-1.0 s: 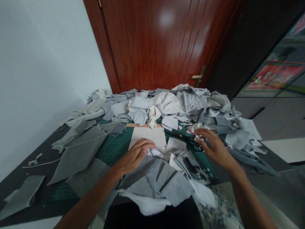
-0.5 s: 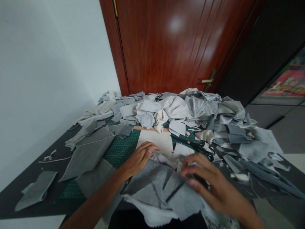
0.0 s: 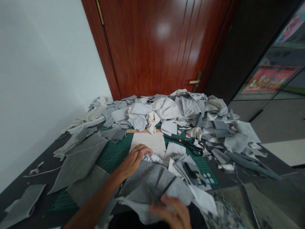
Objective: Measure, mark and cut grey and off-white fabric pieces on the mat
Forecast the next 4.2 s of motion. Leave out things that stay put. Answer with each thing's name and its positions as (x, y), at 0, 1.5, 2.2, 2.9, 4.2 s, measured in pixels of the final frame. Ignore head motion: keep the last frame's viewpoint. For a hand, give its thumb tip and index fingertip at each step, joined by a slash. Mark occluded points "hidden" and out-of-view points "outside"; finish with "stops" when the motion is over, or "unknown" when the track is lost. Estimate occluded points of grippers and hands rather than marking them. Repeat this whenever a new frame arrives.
bunch of grey fabric scraps: (163, 186) (216, 108) (210, 115) stops
left hand: (144, 151)/(152, 154) (128, 177)/(136, 176) (140, 170)/(136, 176) (153, 155)/(157, 156) (167, 194)/(163, 173)
right hand: (160, 226)/(148, 216) (211, 103)/(224, 93) (169, 176)/(165, 175) (168, 175)/(167, 177) (197, 150)/(192, 146)

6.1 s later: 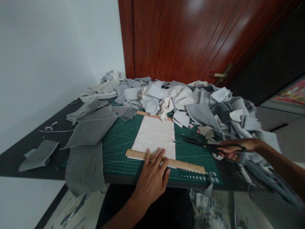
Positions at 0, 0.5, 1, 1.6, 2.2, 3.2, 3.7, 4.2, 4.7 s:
black scissors: (213, 148) (199, 143) (194, 140) stops
right hand: (219, 149)/(224, 157) (207, 146)/(210, 148) (203, 144)/(205, 142) (201, 148)/(205, 144) (201, 147)/(204, 143) (201, 147)/(204, 143) (200, 147)/(206, 144) (199, 147)/(206, 144) (203, 141)/(203, 145)

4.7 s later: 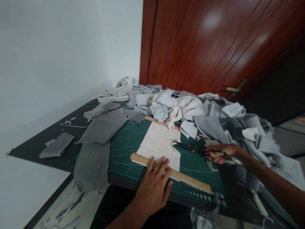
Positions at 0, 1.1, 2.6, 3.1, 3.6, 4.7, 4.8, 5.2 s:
black scissors: (200, 152) (191, 149) (189, 150) (188, 149) (181, 146) stops
off-white fabric piece: (160, 146) (159, 146) (158, 146) (158, 147) (157, 148) (153, 149) stops
right hand: (211, 156)/(211, 159) (200, 153)/(202, 156) (198, 155)/(202, 155) (196, 151)/(198, 156) (188, 148)/(190, 153) (185, 153)/(191, 152) stops

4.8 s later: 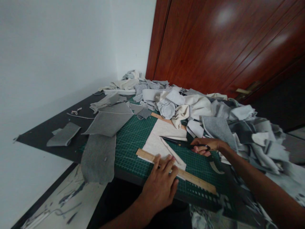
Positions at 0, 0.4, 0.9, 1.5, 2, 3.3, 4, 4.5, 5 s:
black scissors: (187, 145) (187, 145) (184, 145) (178, 141) (177, 141) (185, 133) (191, 137) (206, 147) (221, 150)
off-white fabric piece: (160, 145) (159, 145) (159, 146) (158, 146) (158, 147) (163, 148) (164, 151) (166, 153) (165, 156)
left hand: (180, 181)/(179, 171) (178, 181)/(179, 170) (179, 181)/(179, 171) (180, 181)/(179, 170) (180, 181)/(179, 171) (176, 177)/(179, 168) (175, 177)/(179, 168) (175, 177)/(180, 169) (171, 176)/(178, 168)
right hand: (192, 152)/(197, 151) (193, 150)/(198, 151) (190, 147)/(192, 152) (185, 146)/(187, 150) (182, 148)/(188, 148) (177, 144)/(182, 145) (181, 147)/(184, 147) (202, 160)/(202, 154) (199, 144)/(194, 144)

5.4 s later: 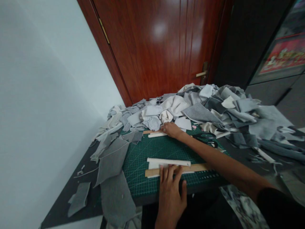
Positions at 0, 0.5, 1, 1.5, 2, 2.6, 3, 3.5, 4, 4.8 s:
wooden ruler: (163, 131) (163, 132) (168, 120) (187, 137) (192, 153) (180, 153) (176, 161) (173, 162) (170, 160) (166, 149)
left hand: (182, 180)/(183, 167) (180, 179)/(180, 165) (180, 179)/(181, 166) (180, 179)/(181, 166) (181, 177)/(178, 161) (181, 177)/(180, 164) (182, 177)/(180, 166) (178, 175)/(180, 164) stops
right hand: (163, 131)/(162, 130) (163, 133)/(163, 131) (166, 121)/(167, 122) (180, 126)/(180, 130) (201, 155)/(200, 157) (196, 152)/(190, 152) (187, 167)/(182, 164) (184, 166)/(182, 164) (181, 164)/(178, 163) (175, 150)/(174, 151)

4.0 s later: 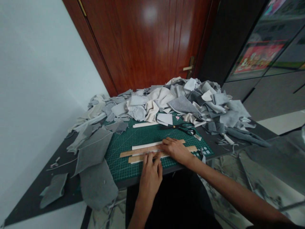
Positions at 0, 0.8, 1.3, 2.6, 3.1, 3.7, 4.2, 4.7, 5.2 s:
wooden ruler: (153, 148) (150, 139) stops
left hand: (158, 162)/(161, 152) (158, 162)/(162, 151) (159, 162)/(162, 151) (159, 162)/(162, 151) (153, 144)/(156, 137) (152, 146)/(152, 137) (152, 148)/(153, 137) stops
right hand: (162, 151)/(160, 150) (158, 139)/(157, 140) (158, 138)/(157, 140) stops

